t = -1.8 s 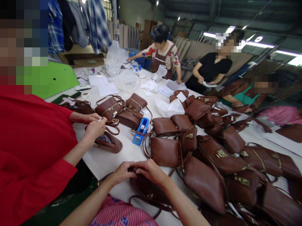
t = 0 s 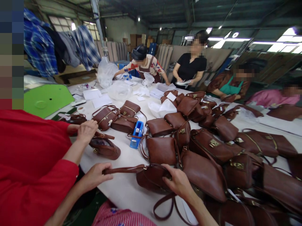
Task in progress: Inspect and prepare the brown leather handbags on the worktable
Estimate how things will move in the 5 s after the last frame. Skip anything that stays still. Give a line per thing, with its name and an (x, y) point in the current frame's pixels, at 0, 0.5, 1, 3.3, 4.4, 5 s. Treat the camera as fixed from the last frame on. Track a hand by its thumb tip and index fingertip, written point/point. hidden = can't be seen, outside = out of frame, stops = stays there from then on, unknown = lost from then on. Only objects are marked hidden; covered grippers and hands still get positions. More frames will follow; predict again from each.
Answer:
brown leather handbag with gold clasp: (153, 179) (143, 193) (150, 193) (152, 189) (156, 191) (154, 186)
left hand: (111, 176)/(109, 176) (129, 144)/(125, 141) (143, 151)/(145, 140) (165, 193)/(168, 192) (158, 160)/(156, 157) (142, 141)/(147, 144)
right hand: (167, 179)/(160, 167) (153, 202)/(148, 183) (137, 168)/(135, 166) unknown

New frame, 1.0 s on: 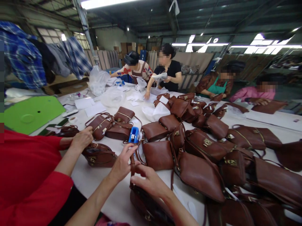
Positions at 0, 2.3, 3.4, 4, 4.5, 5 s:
brown leather handbag with gold clasp: (147, 205) (149, 200) (154, 202) (150, 197) (149, 195) (151, 192)
left hand: (138, 160)/(139, 147) (163, 203)/(167, 201) (153, 167)/(152, 165) (136, 150)/(141, 152) (134, 155)/(136, 160) (135, 152)/(134, 159)

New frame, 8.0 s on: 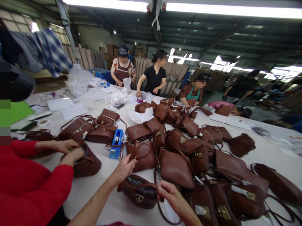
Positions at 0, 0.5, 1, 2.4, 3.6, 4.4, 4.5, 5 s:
brown leather handbag with gold clasp: (140, 191) (141, 194) (141, 194) (131, 193) (129, 189) stops
left hand: (137, 160)/(135, 162) (147, 182)/(150, 180) (148, 182)/(148, 179) (118, 178)/(126, 171) (135, 178)/(132, 179) (136, 159)/(133, 165) (136, 160)/(132, 166) (140, 164)/(136, 169)
right hand: (157, 188)/(159, 197) (156, 184)/(156, 188) (158, 180)/(159, 174) (141, 175)/(141, 176) (141, 175)/(139, 172) (148, 196)/(143, 193) (147, 200)/(143, 194) (141, 175)/(137, 171)

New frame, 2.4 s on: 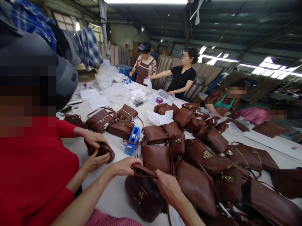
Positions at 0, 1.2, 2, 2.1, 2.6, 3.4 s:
brown leather handbag with gold clasp: (145, 196) (143, 191) (147, 190) (146, 190) stops
left hand: (135, 176)/(143, 172) (151, 182)/(148, 182) (155, 163)/(149, 168) (155, 164)/(149, 169) (159, 170)/(154, 173) (150, 151)/(148, 155)
right hand: (156, 180)/(156, 181) (157, 180)/(154, 176) (164, 207)/(159, 201) (163, 211)/(159, 203) (159, 182)/(155, 176) (152, 190)/(150, 193)

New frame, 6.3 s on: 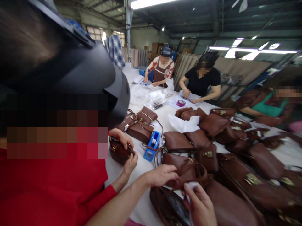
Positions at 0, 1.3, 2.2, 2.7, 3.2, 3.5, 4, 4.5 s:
brown leather handbag with gold clasp: (170, 207) (179, 224) (188, 225) (169, 199) (165, 202) (167, 204) (174, 217) (174, 217)
white paper strip: (190, 190) (195, 192) hidden hidden outside outside (176, 197) (173, 186)
left hand: (178, 181)/(178, 182) (184, 179)/(178, 183) (159, 178)/(157, 180) (138, 153)/(140, 156) unknown

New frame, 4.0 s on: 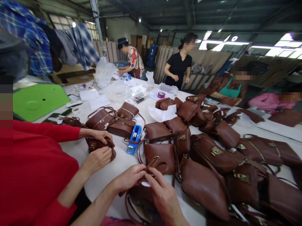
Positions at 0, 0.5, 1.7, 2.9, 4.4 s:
brown leather handbag with gold clasp: (145, 202) (147, 202) (152, 194) (154, 203) (154, 197)
white paper strip: (146, 184) (147, 174) (151, 166) (155, 169) (158, 181)
left hand: (147, 175)/(150, 177) (150, 174)/(149, 178) (151, 173)/(152, 165) (153, 176)/(153, 181) (150, 185)/(157, 182)
right hand: (157, 185)/(146, 177) (151, 174)/(149, 173) (158, 147)/(153, 148) (155, 171)/(153, 176) (158, 170)/(155, 172)

